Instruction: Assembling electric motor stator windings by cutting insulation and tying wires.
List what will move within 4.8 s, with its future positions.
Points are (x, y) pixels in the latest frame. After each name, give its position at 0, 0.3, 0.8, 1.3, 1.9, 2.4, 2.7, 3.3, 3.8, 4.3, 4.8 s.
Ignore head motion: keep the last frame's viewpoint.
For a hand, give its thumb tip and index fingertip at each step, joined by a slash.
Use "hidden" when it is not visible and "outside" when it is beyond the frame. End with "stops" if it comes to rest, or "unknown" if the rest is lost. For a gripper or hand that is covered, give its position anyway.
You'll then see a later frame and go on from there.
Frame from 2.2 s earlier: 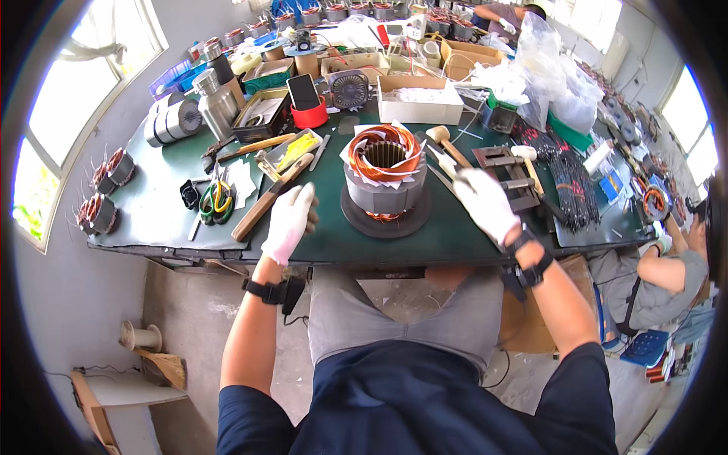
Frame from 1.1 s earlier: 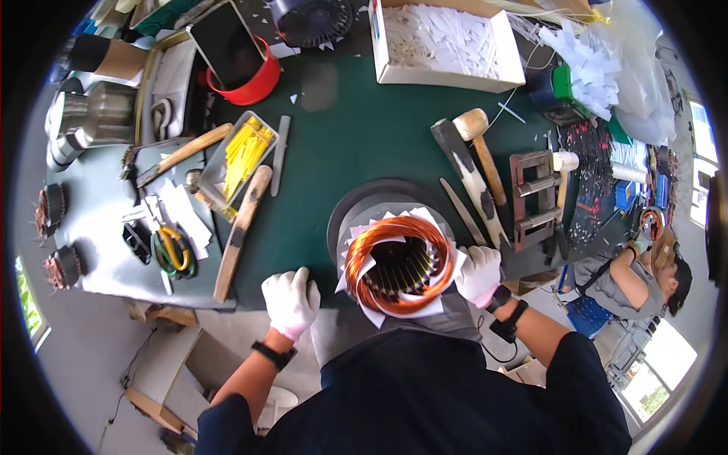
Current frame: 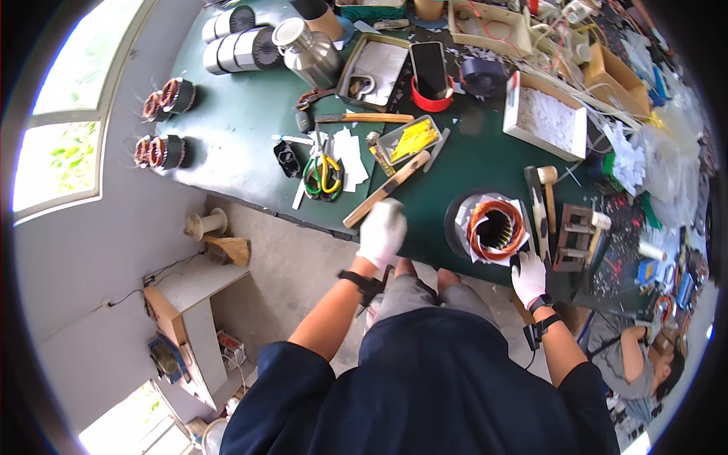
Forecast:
scissors with yellow and green handles: (322, 167) (318, 162) (449, 229) (535, 250) (536, 249) (544, 238) (540, 233) (538, 227) (536, 220) (541, 244) (537, 229)
left hand: (400, 217)/(399, 206) (323, 181)/(310, 175) (420, 262)/(419, 245) (504, 249)/(517, 231) (498, 258)/(517, 237) (495, 258)/(512, 246) (495, 258)/(514, 246) (497, 257)/(515, 247) (495, 257)/(512, 251) (503, 260)/(519, 243) (505, 258)/(521, 233)
right hand: (515, 267)/(520, 259) (494, 287)/(495, 285) (451, 278)/(460, 244) (522, 273)/(537, 244) (524, 270)/(534, 241) (541, 263)/(538, 244) (541, 262)/(538, 239) (543, 255)/(537, 231) (541, 244)/(537, 226) (534, 276)/(539, 241) (536, 260)/(537, 231)

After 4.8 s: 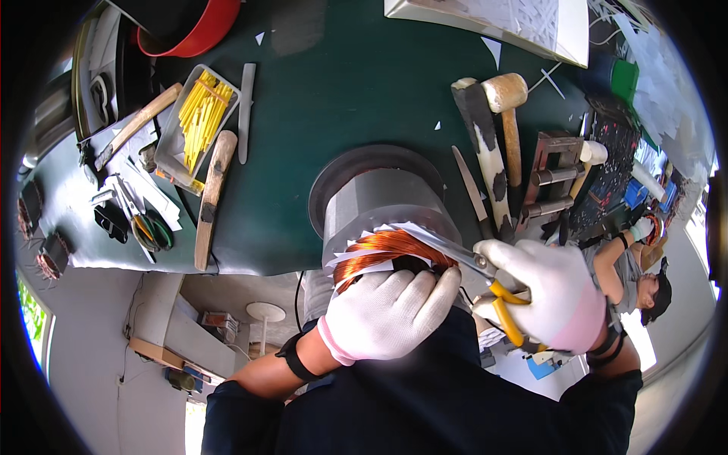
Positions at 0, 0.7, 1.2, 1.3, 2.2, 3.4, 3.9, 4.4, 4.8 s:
scissors with yellow and green handles: (483, 270) (505, 262) (501, 250) (501, 246) (494, 251) (483, 281) (496, 248) (499, 252) (490, 249)
left hand: (423, 302)/(451, 264) (419, 297)/(448, 279) (420, 300)/(447, 282) (422, 301)/(448, 279) (422, 299)/(451, 280) (428, 287)/(448, 270) (427, 289)/(449, 275) (420, 297)/(442, 286) (417, 309)/(441, 286)
right hand: (479, 311)/(486, 254) (502, 307)/(502, 251) (502, 292)/(499, 246) (502, 285)/(499, 238) (498, 284)/(497, 239) (469, 315)/(483, 262) (504, 281)/(493, 245) (511, 284)/(495, 248) (500, 283)/(492, 245)

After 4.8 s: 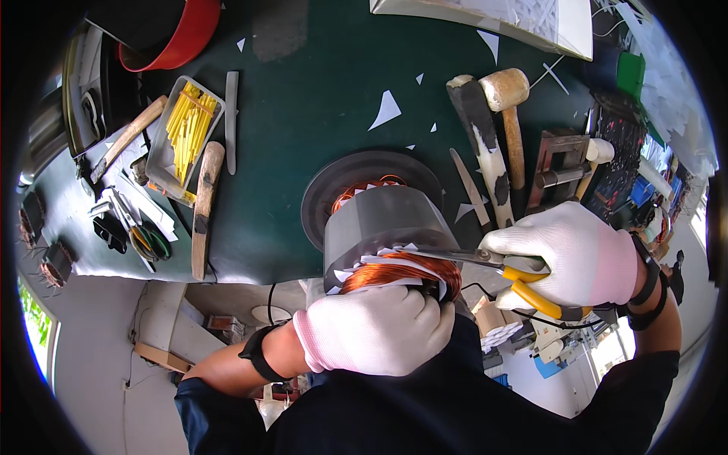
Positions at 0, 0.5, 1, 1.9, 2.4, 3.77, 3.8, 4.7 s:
scissors with yellow and green handles: (490, 259) (487, 255) (492, 269) (485, 280) (499, 262) (488, 267) (488, 267) (484, 256)
right hand: (501, 296)/(492, 255) (502, 292)/(495, 246) (489, 305)/(489, 264) (481, 318)/(485, 265) (497, 294)/(493, 250) stops

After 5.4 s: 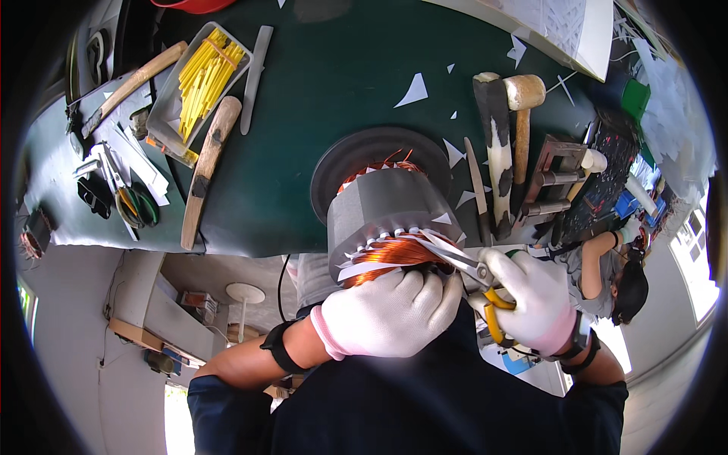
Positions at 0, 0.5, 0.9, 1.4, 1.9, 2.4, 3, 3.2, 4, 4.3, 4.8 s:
scissors with yellow and green handles: (481, 275) (501, 253) (494, 246) (494, 251) (493, 246) (491, 241) (479, 278) (484, 263) (498, 246) (505, 238) (495, 221)
left hand: (419, 299)/(447, 274) (426, 304)/(448, 274) (423, 304)/(440, 282) (422, 303)/(437, 287) (423, 305)/(444, 287) (416, 296)/(436, 282) (426, 302)/(444, 277) (423, 303)/(440, 276) (428, 299)/(448, 278) (430, 296)/(449, 278) (433, 295)/(452, 280)
right hand: (474, 303)/(480, 256) (504, 281)/(502, 241) (511, 277)/(500, 230) (515, 279)/(497, 234) (514, 275)/(496, 226) (507, 269)/(497, 228) (470, 309)/(478, 259) (485, 302)/(485, 250) (514, 286)/(508, 223) (514, 287)/(506, 223) (512, 264)/(502, 214)

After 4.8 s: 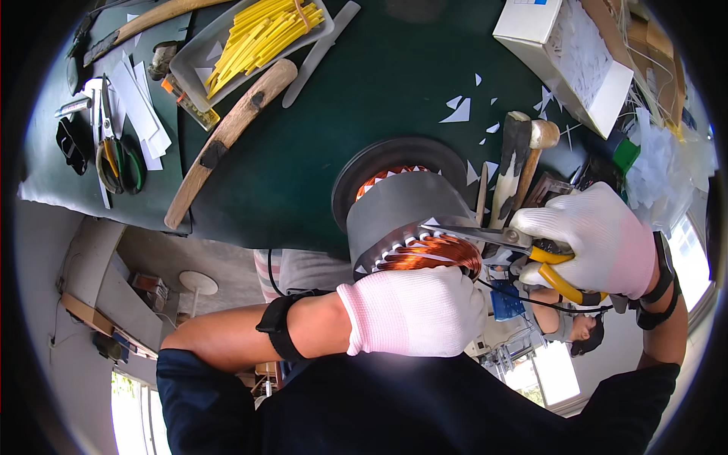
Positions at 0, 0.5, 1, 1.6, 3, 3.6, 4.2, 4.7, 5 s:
stator with copper windings: (413, 227) (414, 227) (433, 240) (431, 274) (423, 254) (425, 244) (426, 249) (425, 238) (425, 242)
scissors with yellow and green handles: (519, 240) (514, 235) (516, 279) (433, 325) (457, 325) (441, 315) (465, 318) (496, 297) (490, 290)
round dark turntable: (399, 191) (400, 191) (436, 217) (443, 248) (422, 232) (422, 225) (421, 230) (413, 218) (411, 222)
left hand: (442, 303)/(462, 289) (447, 300)/(466, 289) (455, 287)/(481, 273) (369, 306)/(425, 289) (362, 285)/(423, 262) (374, 283)/(422, 264) (371, 281)/(423, 252) (391, 283)/(432, 251) (394, 284)/(432, 254)
right hand: (530, 277)/(525, 235) (531, 270)/(517, 230) (505, 306)/(523, 274) (424, 344)/(442, 323) (452, 343)/(466, 328) (446, 330)/(457, 320) (465, 335)/(478, 321) (513, 310)/(519, 294) (506, 306)/(509, 288)

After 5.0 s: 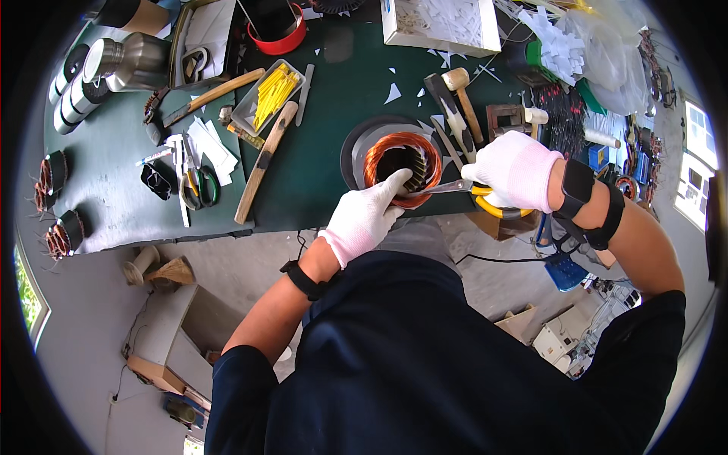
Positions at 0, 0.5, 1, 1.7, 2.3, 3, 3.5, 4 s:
scissors with yellow and green handles: (468, 185) (454, 194) (450, 196) (466, 186) (474, 191) (472, 193) (474, 194) (460, 199)
right hand: (488, 191)/(483, 179) (470, 202)/(473, 192) (467, 209)/(468, 194) (484, 194)/(487, 181) (490, 203)/(492, 190) (490, 200)/(490, 189) (491, 201)/(490, 189) (476, 209)/(475, 196)

